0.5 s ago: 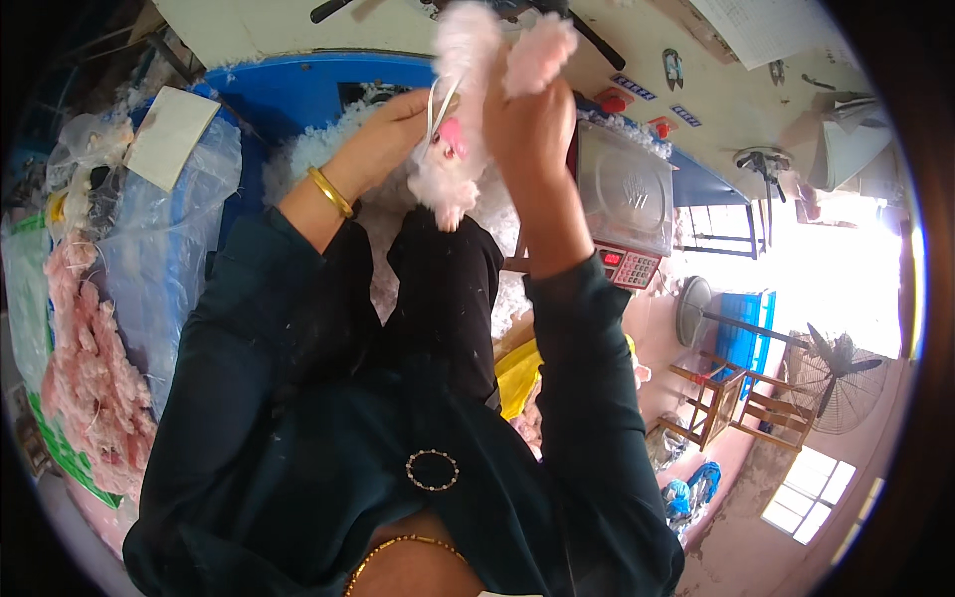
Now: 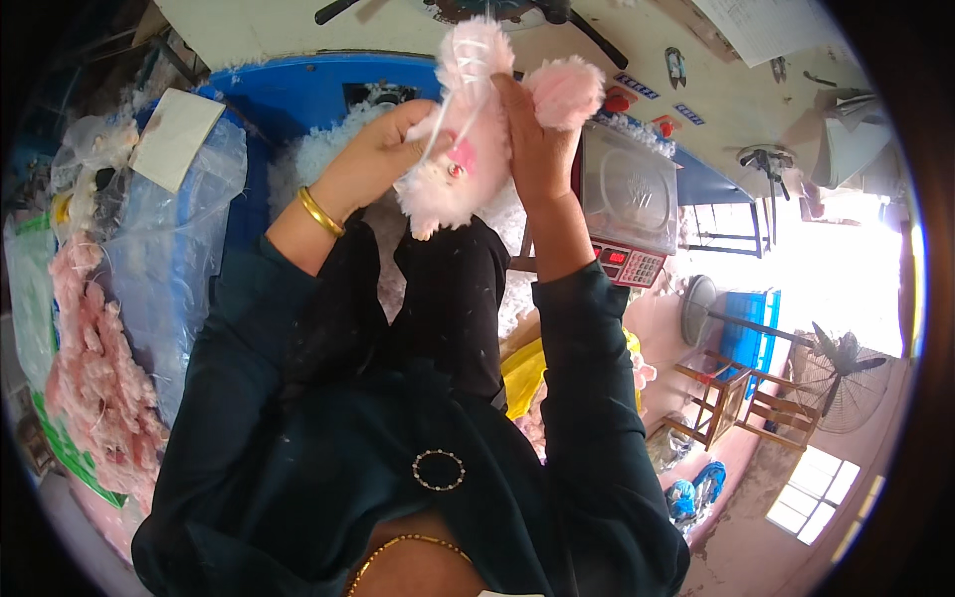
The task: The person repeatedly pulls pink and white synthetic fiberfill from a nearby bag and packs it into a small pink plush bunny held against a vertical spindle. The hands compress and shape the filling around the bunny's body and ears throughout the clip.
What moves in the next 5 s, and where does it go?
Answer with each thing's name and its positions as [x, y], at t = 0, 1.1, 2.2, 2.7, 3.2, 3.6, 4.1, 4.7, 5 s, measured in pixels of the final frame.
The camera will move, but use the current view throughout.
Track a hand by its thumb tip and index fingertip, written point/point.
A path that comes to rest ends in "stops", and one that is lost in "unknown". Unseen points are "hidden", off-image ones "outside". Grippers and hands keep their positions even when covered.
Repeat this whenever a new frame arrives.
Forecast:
pink plush bunny with white ribbon: [472, 142] [464, 179] [473, 128] [467, 101] [459, 98] [458, 107] [476, 76] [459, 115] [451, 130]
left hand: [443, 140]/[458, 124] [434, 147]/[444, 148] [470, 204]/[462, 174] [478, 158]/[485, 151] [463, 134]/[475, 108] [450, 161]/[466, 126] [467, 142]/[470, 128] [462, 164]/[466, 142] [406, 138]/[430, 119]
right hand: [500, 83]/[508, 98] [516, 164]/[475, 163] [484, 89]/[510, 106] [480, 47]/[490, 58] [465, 66]/[485, 82] [473, 80]/[497, 101] [487, 67]/[508, 81] [473, 71]/[497, 95] [469, 88]/[486, 109]

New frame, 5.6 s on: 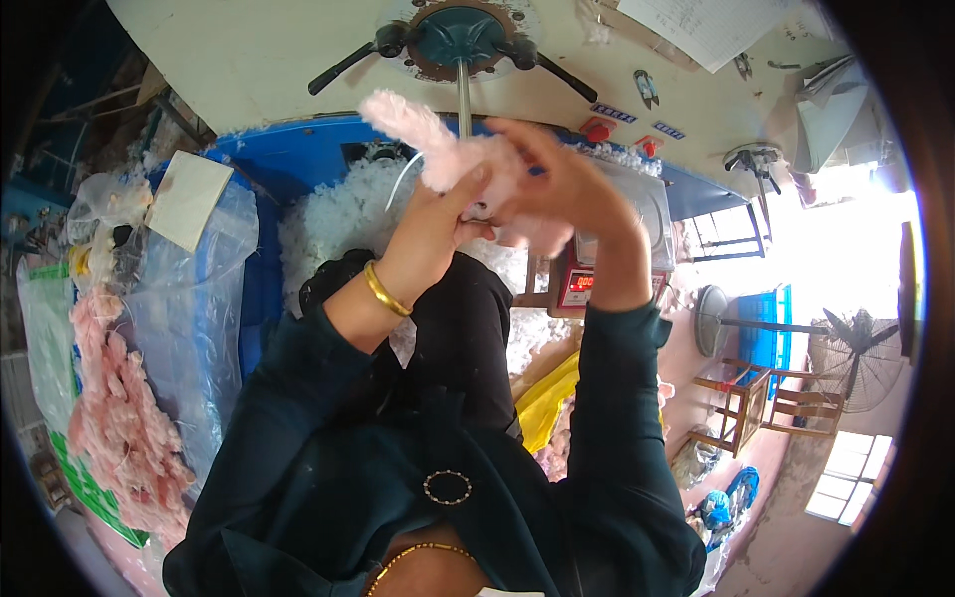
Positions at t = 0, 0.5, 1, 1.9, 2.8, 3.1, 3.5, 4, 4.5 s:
pink plush bunny with white ribbon: [470, 172] [476, 162] [470, 157] [617, 393] hidden hidden hidden hidden hidden
pink plush bunny with white ribbon: hidden hidden hidden [120, 350] [410, 274] [430, 279] [454, 287] [455, 166] [465, 173]
left hand: [477, 170]/[484, 164] [491, 214]/[455, 160] [387, 168]/[378, 155] [149, 344]/[140, 345] [391, 312]/[406, 267] [414, 325]/[430, 283] [428, 291]/[428, 266] [444, 156]/[452, 139] [435, 173]/[449, 171]
right hand: [496, 194]/[497, 131] [453, 229]/[493, 153] [475, 139]/[478, 128] [570, 326]/[576, 298] [414, 319]/[417, 282] [436, 332]/[417, 297] [465, 324]/[451, 269] [458, 161]/[477, 156] [500, 120]/[501, 115]

